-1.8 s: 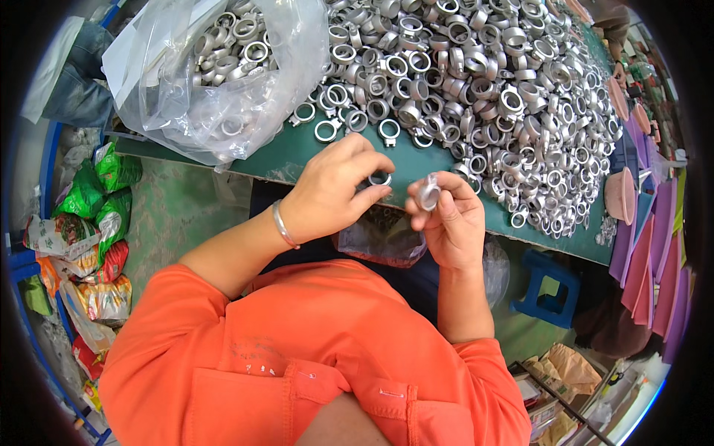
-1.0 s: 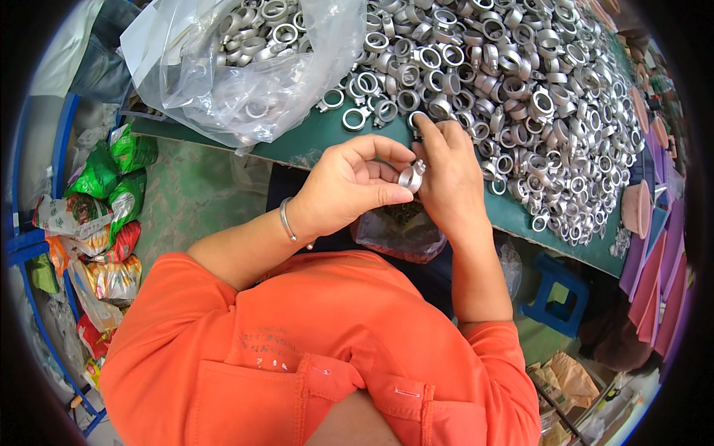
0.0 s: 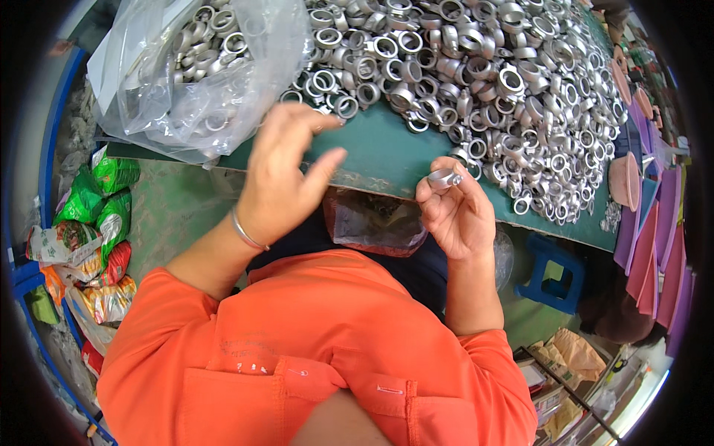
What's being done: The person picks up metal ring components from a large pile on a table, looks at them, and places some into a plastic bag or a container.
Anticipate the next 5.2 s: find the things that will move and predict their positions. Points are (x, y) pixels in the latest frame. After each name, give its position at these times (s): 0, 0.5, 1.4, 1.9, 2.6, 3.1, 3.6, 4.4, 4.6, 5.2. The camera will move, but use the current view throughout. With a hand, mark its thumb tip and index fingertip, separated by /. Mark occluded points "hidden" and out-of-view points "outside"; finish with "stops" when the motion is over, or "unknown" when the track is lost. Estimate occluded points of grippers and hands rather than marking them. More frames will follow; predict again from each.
silver metal ring: (347, 135) (380, 152) (390, 172) (399, 230) hidden hidden hidden hidden hidden hidden
silver metal ring: (346, 107) (346, 107) (346, 107) (346, 107) (389, 152) (389, 165) hidden hidden hidden hidden
silver metal ring: hidden (458, 156) (429, 174) (412, 223) hidden hidden hidden hidden hidden hidden
silver metal ring: hidden hidden hidden hidden (426, 158) (428, 175) hidden hidden hidden hidden
silver metal ring: hidden hidden hidden hidden (385, 109) (385, 109) (388, 109) (392, 160) (391, 158) hidden
silver metal ring: (417, 122) (417, 122) (417, 122) (417, 122) (417, 122) (417, 122) (420, 121) (425, 162) (425, 160) hidden
silver metal ring: hidden hidden hidden hidden hidden hidden hidden (435, 124) (435, 124) (435, 147)
left hand: (334, 156)/(335, 124) (371, 173)/(377, 141) (374, 182)/(382, 145) (384, 242)/(401, 218) (378, 167)/(387, 140) (372, 173)/(387, 160) (375, 136)/(388, 117) (374, 158)/(392, 145) (372, 155)/(393, 141) (409, 186)/(417, 157)
right hand: (462, 165)/(435, 163) (453, 171)/(466, 155) (426, 169)/(423, 152) (422, 229)/(407, 233) (423, 155)/(423, 134) (426, 182)/(420, 153) (429, 149)/(427, 130) (437, 165)/(423, 144) (430, 167)/(420, 142) (441, 178)/(443, 162)

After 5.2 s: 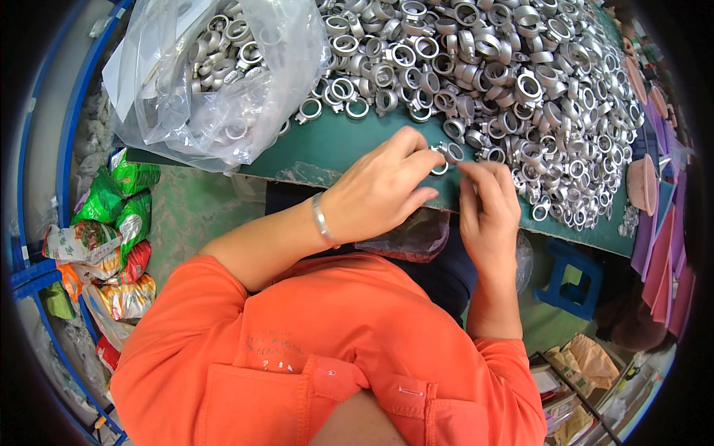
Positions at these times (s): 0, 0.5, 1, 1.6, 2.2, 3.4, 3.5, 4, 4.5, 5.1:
silver metal ring: (438, 164) (425, 175) (421, 233) hidden hidden hidden hidden hidden hidden hidden
silver metal ring: (453, 153) (456, 183) (443, 232) hidden hidden hidden hidden hidden hidden hidden
silver metal ring: hidden hidden hidden hidden (454, 173) (453, 183) (454, 184) (456, 206) hidden hidden
silver metal ring: hidden hidden hidden hidden (405, 153) (368, 144) (369, 143) (369, 146) (364, 150) (386, 162)
left hand: (428, 192)/(435, 164) (412, 180)/(418, 158) (406, 237)/(421, 220) (392, 123)/(403, 92) (379, 156)/(401, 146) (359, 164)/(374, 151) (359, 164)/(373, 149) (363, 168)/(371, 153) (339, 150)/(341, 135) (384, 183)/(385, 153)
right hand: (460, 184)/(461, 169) (460, 191)/(464, 174) (450, 226)/(433, 216) (407, 124)/(408, 97) (456, 175)/(469, 165) (444, 197)/(463, 191) (447, 199)/(468, 189) (467, 213)/(462, 184) (449, 238)/(437, 230) (440, 190)/(448, 180)

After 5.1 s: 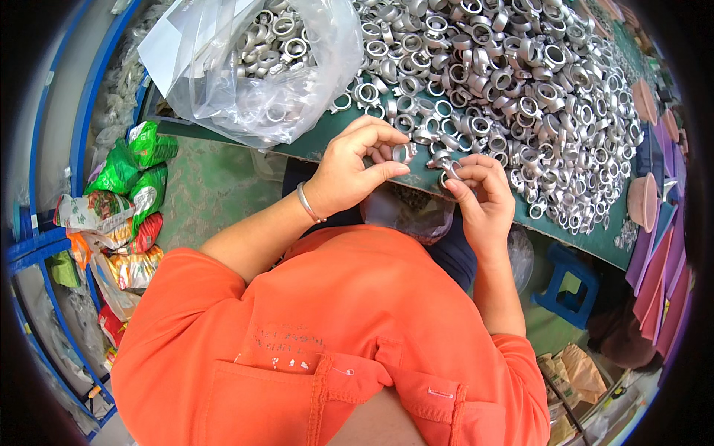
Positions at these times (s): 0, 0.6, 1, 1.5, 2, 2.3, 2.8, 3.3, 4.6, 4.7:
silver metal ring: (448, 169) (443, 179) (445, 183) (442, 216) hidden hidden hidden hidden hidden hidden
silver metal ring: (441, 158) (441, 158) (441, 158) (441, 158) (449, 180) (447, 187) (458, 190) (458, 196) hidden hidden
silver metal ring: hidden hidden hidden (440, 158) (438, 156) (418, 173) (433, 173) (432, 174) hidden hidden
silver metal ring: hidden hidden hidden hidden hidden (440, 148) (440, 148) (440, 148) (457, 176) (455, 176)
silver metal ring: hidden hidden hidden hidden hidden hidden (424, 136) (424, 136) (420, 147) (420, 151)
left hand: (399, 171)/(402, 145) (407, 167)/(408, 132) (280, 53)/(271, 22) (416, 177)/(422, 171) (437, 167)/(441, 155) (418, 181)/(429, 161) (412, 164)/(432, 158) (407, 168)/(431, 158) (414, 154)/(418, 144) (414, 164)/(414, 153)
right hand: (448, 181)/(455, 174) (443, 174)/(435, 163) (441, 182)/(437, 169) (441, 205)/(440, 205) (432, 192)/(448, 185) (449, 202)/(453, 192) (460, 205)/(471, 183) (458, 212)/(468, 184) (450, 190)/(471, 169) (451, 188)/(471, 165)

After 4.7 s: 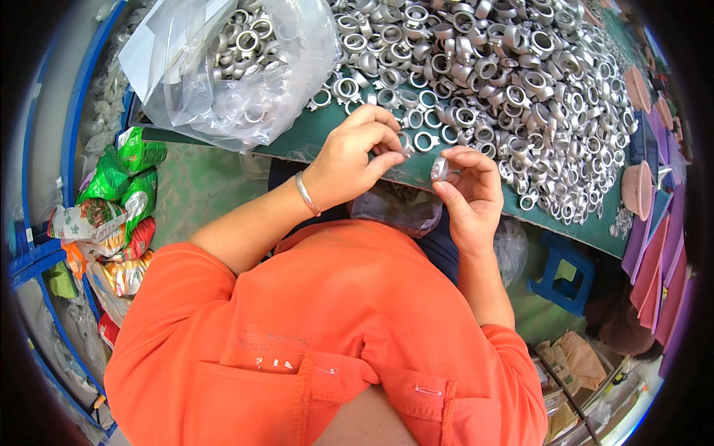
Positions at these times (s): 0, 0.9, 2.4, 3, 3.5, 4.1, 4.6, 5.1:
silver metal ring: (440, 169) (419, 229) hidden hidden hidden hidden hidden hidden
silver metal ring: (403, 145) (385, 210) hidden hidden hidden hidden hidden hidden
silver metal ring: hidden (383, 121) (414, 172) (410, 217) hidden hidden hidden hidden
silver metal ring: (424, 142) (424, 142) (437, 176) (422, 220) hidden hidden hidden hidden
silver metal ring: hidden hidden hidden hidden (398, 111) (410, 136) (391, 152) hidden
silver metal ring: hidden hidden (414, 119) (414, 119) (411, 123) (428, 157) (440, 176) hidden
left hand: (398, 158)/(398, 147) (389, 226)/(393, 203) (393, 159)/(406, 155) (398, 227)/(398, 219) (382, 118)/(398, 97) (399, 144)/(403, 122) (387, 147)/(399, 133) (367, 117)/(378, 105)
right hand: (436, 182)/(457, 157) (428, 226)/(418, 224) (439, 174)/(425, 158) (427, 212)/(417, 205) (417, 140)/(418, 129) (438, 164)/(433, 139) (433, 173)/(437, 170) (408, 130)/(410, 121)

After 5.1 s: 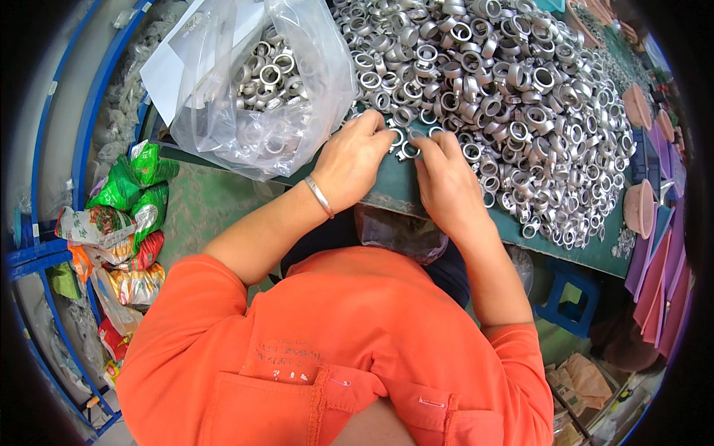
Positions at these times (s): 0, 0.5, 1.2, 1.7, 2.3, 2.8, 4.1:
silver metal ring: (395, 137) (421, 169) hidden hidden hidden hidden hidden
silver metal ring: (409, 148) (410, 153) (411, 158) (425, 186) (435, 186) (414, 248) hidden
silver metal ring: hidden hidden (388, 145) (390, 159) (411, 179) (399, 236) hidden
silver metal ring: hidden hidden (367, 143) (367, 143) (367, 143) (367, 143) (407, 182)
silver metal ring: hidden hidden (441, 152) (441, 152) (441, 152) (441, 152) (432, 180)
left hand: (379, 151)/(390, 140) (404, 167)/(415, 155) (240, 70)/(232, 54) (387, 164)/(400, 144) (391, 168)/(414, 164) (390, 236)/(404, 225) (394, 185)/(406, 166)
right hand: (417, 164)/(419, 156) (411, 184)/(440, 157) (431, 180)/(431, 169) (422, 197)/(431, 177) (447, 193)/(433, 170) (427, 241)/(421, 235) (426, 197)/(435, 185)

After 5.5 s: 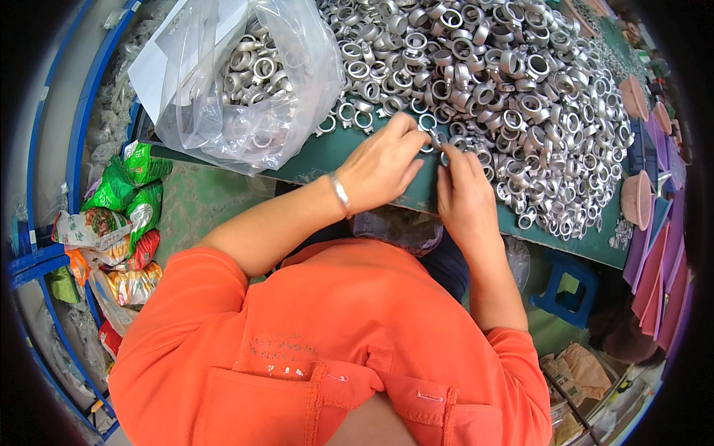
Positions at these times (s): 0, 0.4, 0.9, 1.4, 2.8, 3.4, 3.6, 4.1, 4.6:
silver metal ring: (427, 143) (403, 168) (407, 175) (395, 220) hidden hidden hidden hidden hidden
silver metal ring: (445, 157) (428, 165) (442, 185) (417, 227) hidden hidden hidden hidden hidden
silver metal ring: (427, 122) (427, 122) (427, 122) (427, 122) (415, 143) (422, 175) (416, 179) (422, 196) (407, 208)
silver metal ring: hidden hidden (442, 162) (442, 162) (444, 194) (443, 194) (441, 189) (437, 211) (433, 223)
left hand: (414, 166)/(421, 152) (404, 178)/(404, 161) (391, 166)/(404, 165) (391, 216)/(401, 216) (398, 157)/(412, 147) (412, 180)/(421, 160) (399, 180)/(413, 163) (407, 191)/(414, 174) (399, 197)/(406, 191)
right hand: (440, 173)/(443, 156) (424, 180)/(431, 173) (439, 183)/(435, 168) (435, 221)/(429, 209) (439, 207)/(448, 198) (436, 204)/(443, 179) (450, 194)/(441, 174) (438, 208)/(444, 182) (434, 221)/(434, 201)

